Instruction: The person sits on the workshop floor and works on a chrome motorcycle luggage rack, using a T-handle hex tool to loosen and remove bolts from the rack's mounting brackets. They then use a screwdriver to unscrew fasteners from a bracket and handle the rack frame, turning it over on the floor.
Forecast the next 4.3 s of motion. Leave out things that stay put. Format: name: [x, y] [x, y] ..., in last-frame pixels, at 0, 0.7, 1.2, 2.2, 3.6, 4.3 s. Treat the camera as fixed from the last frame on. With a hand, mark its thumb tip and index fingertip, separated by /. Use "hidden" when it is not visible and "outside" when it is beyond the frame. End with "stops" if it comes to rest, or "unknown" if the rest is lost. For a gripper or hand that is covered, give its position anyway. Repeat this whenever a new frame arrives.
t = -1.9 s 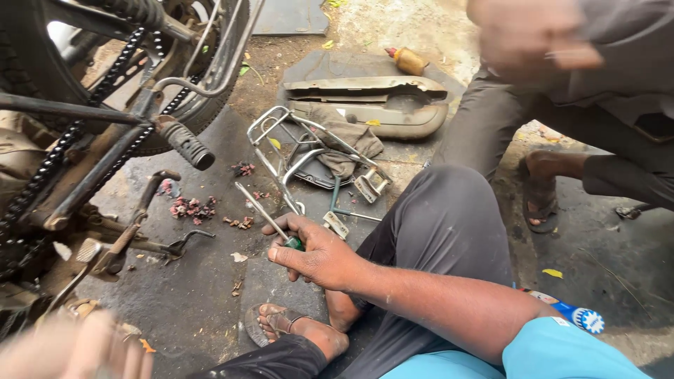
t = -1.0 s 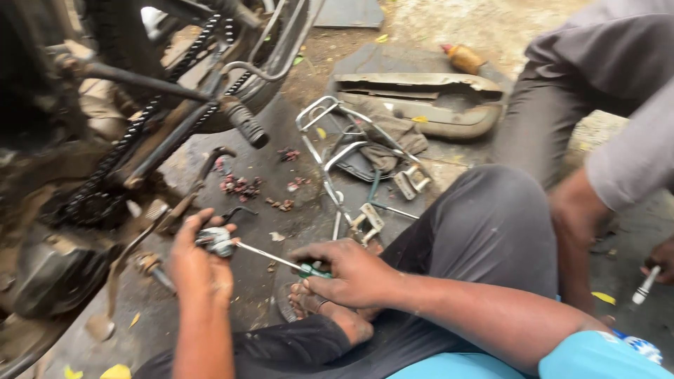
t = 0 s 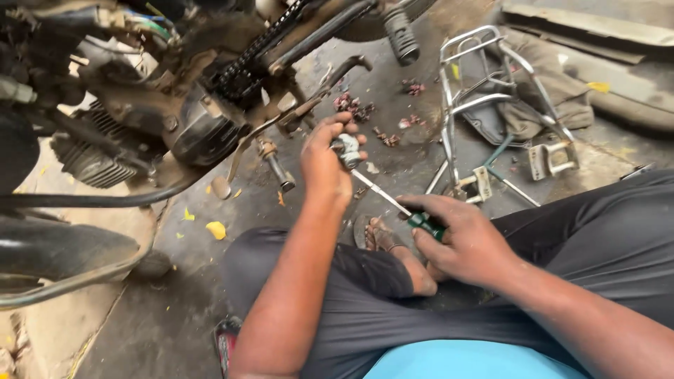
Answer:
green-handled screwdriver: [400, 206] [394, 204] [362, 195] [383, 210] stops
small grey metal bracket part: [347, 151] [350, 156] [319, 151] [262, 139] hidden [342, 192]
chrome luggage rack: [495, 111] [495, 111] [495, 111] [495, 111] [506, 76] [479, 76]
left hand: [335, 127]/[346, 118] [340, 139]/[347, 131] [307, 137]/[309, 128] [242, 124]/[243, 111] [353, 181]/[347, 171] [371, 130]/[379, 142]
right hand: [416, 236]/[402, 201] [407, 233]/[394, 199] [384, 230]/[371, 192] [416, 179]/[418, 156] [478, 100]/[495, 99] [559, 169]/[550, 145]

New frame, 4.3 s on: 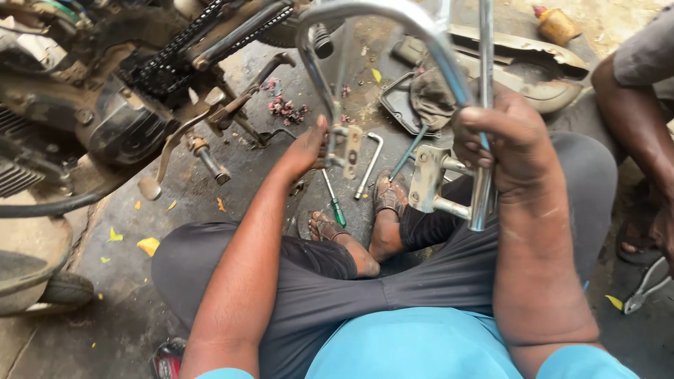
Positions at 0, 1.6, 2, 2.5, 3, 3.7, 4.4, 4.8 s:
chrome luggage rack: [405, 63] [477, 36] outside outside hidden [404, 50] [398, 130] [390, 133]
left hand: [324, 122]/[333, 137] [330, 131]/[314, 115] [302, 132]/[288, 124] [300, 142]/[288, 138] [253, 32]/[248, 21] [389, 160]/[387, 149] [396, 229]/[391, 202] [387, 207]/[383, 177]
right hand: [466, 113]/[459, 100] [432, 104]/[433, 94] [442, 107]/[446, 105] [484, 136]/[499, 87] outside [593, 73]/[591, 11] [438, 122]/[409, 120] [416, 130]/[394, 126]

